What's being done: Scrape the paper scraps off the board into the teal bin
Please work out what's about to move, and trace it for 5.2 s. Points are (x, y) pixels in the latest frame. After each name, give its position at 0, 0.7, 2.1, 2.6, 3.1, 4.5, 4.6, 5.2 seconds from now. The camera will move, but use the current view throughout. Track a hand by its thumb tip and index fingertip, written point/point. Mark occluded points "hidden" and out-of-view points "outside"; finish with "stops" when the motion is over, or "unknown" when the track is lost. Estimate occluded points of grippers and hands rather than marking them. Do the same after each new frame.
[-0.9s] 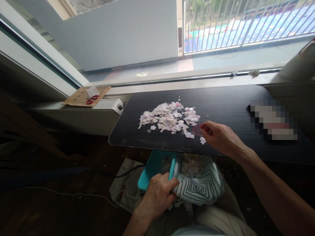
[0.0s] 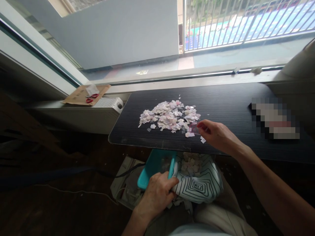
pink transparent protractor: (194, 128) (191, 132) (203, 130) (201, 128) (203, 128) (196, 132) (200, 130) (211, 143)
right hand: (201, 130)/(199, 131) (198, 134)/(195, 134) (211, 132)/(210, 133) (206, 130)/(205, 130) (211, 131)/(209, 131) (203, 134)/(204, 136) (206, 133)/(205, 134) (219, 143)/(219, 145)

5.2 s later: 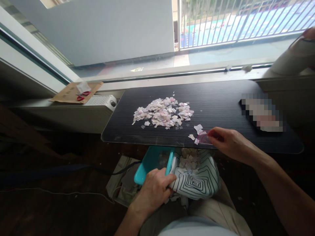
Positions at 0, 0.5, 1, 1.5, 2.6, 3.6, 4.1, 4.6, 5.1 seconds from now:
teal plastic bin: (154, 165) (154, 164) (155, 164) (157, 163) (164, 161) (163, 161) (155, 164) (154, 160) (158, 162)
white container with black line pattern: (195, 174) (196, 174) (198, 174) (199, 175) (207, 177) (206, 177) (196, 176) (193, 175) (199, 175)
pink transparent protractor: (204, 138) (203, 140) (202, 142) (198, 131) (184, 133) (193, 140) (210, 138) (207, 131) (208, 139)
left hand: (169, 184)/(173, 183) (170, 183)/(174, 182) (171, 184)/(175, 181) (175, 183)/(176, 181) (183, 187)/(180, 182) (180, 185)/(180, 182) (169, 184)/(174, 182) (168, 180)/(171, 178) (173, 180)/(178, 179)
right hand: (211, 138)/(211, 140) (209, 142)/(209, 144) (209, 143)/(209, 146) (205, 133)/(203, 132) (191, 134)/(188, 133) (201, 142)/(198, 142) (217, 141)/(213, 139) (216, 136)/(212, 133) (216, 143)/(212, 140)

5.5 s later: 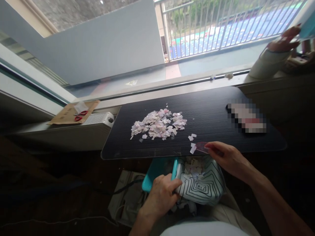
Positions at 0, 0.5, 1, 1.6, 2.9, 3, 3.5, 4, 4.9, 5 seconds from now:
teal plastic bin: (159, 172) (160, 173) (160, 173) (160, 173) (160, 173) (160, 173) (158, 175) (155, 177) (151, 178) (151, 178)
white container with black line pattern: (201, 180) (201, 181) (201, 180) (201, 180) (201, 181) (200, 181) (198, 181) (196, 182) (189, 181) (190, 182)
pink transparent protractor: (202, 147) (202, 152) (201, 143) (201, 144) (203, 134) (200, 137) (195, 152) (198, 146) (178, 135) (179, 133)
left hand: (174, 191)/(180, 189) (174, 190)/(180, 189) (176, 189)/(180, 188) (174, 190)/(180, 188) (175, 190)/(180, 188) (175, 190)/(180, 188) (171, 192)/(178, 189) (170, 195)/(175, 192) (166, 197)/(170, 194) (167, 196)/(171, 194)
right hand: (210, 152)/(207, 150) (209, 153)/(206, 153) (209, 145)/(205, 143) (209, 148)/(205, 145) (210, 138)/(206, 135) (207, 140)/(203, 138) (202, 153)/(198, 154) (205, 149)/(202, 146) (184, 137)/(181, 135) (185, 135)/(182, 133)

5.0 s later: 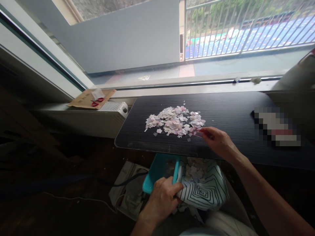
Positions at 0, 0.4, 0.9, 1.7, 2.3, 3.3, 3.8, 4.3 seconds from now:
teal plastic bin: (161, 173) (167, 173) (170, 172) (172, 171) (172, 174) (176, 187) (176, 183) (177, 181)
white container with black line pattern: (203, 184) (209, 187) (215, 189) (216, 191) (218, 195) (225, 196) (222, 195) (222, 190)
pink transparent protractor: (196, 132) (195, 134) (190, 147) (184, 151) (186, 154) (211, 120) (204, 125) (207, 131)
left hand: (176, 194)/(181, 192) (184, 195)/(186, 193) (187, 198)/(188, 194) (191, 200)/(190, 195) (194, 203)/(191, 198) (201, 217)/(201, 210) (200, 215)/(199, 209) (199, 213)/(200, 207)
right hand: (203, 135)/(199, 132) (202, 137)/(197, 134) (199, 148)/(194, 147) (193, 151)/(188, 151) (194, 156)/(191, 156) (215, 126)/(213, 120) (211, 128)/(207, 123) (216, 132)/(212, 128)

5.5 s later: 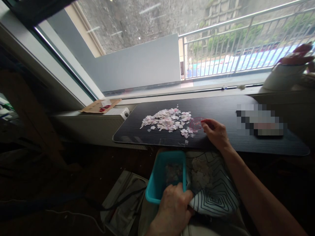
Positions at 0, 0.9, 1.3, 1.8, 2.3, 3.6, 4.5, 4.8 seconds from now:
teal plastic bin: (167, 176) (176, 172) (176, 172) (178, 172) (182, 170) stops
white container with black line pattern: (212, 186) (222, 194) (223, 193) (225, 193) (229, 193) stops
pink transparent protractor: (196, 125) (193, 131) (190, 135) (200, 126) (196, 131) (196, 125) (192, 134) (191, 135)
left hand: (190, 208)/(188, 204) (197, 209)/(194, 205) (197, 209)/(194, 205) (199, 209)/(196, 205) (205, 210)/(200, 204) stops
right hand: (203, 123)/(201, 122) (199, 129)/(196, 128) (196, 131)/(193, 131) (207, 124)/(205, 123) (203, 128)/(201, 127) (203, 125)/(200, 124) (198, 132)/(196, 131) (198, 132)/(196, 131)

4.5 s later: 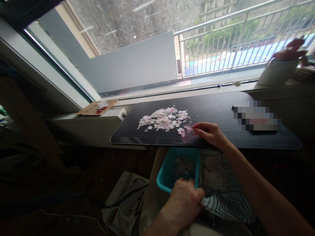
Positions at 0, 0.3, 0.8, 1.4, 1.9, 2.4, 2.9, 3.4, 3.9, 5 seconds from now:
teal plastic bin: (180, 168) (179, 169) (180, 169) (171, 166) stops
white container with black line pattern: (225, 189) (224, 188) (227, 190) (218, 180) (216, 177) (214, 177) (217, 179) stops
pink transparent protractor: (188, 133) (187, 134) (187, 136) (190, 124) (188, 127) (191, 127) (189, 130) (199, 130) (213, 135) (198, 126)
left hand: (201, 205)/(198, 200) (202, 205)/(198, 200) (205, 207)/(200, 202) (193, 195)/(191, 193) (191, 193)/(189, 189) (191, 191)/(189, 188) (195, 193)/(192, 189) stops
right hand: (194, 130)/(192, 129) (194, 130)/(192, 129) (193, 133)/(192, 131) (196, 124)/(195, 123) (194, 127)/(194, 125) (197, 125)/(196, 125) (195, 128)/(194, 127) (205, 128)/(204, 128) (221, 138)/(220, 135) (204, 128)/(203, 125)

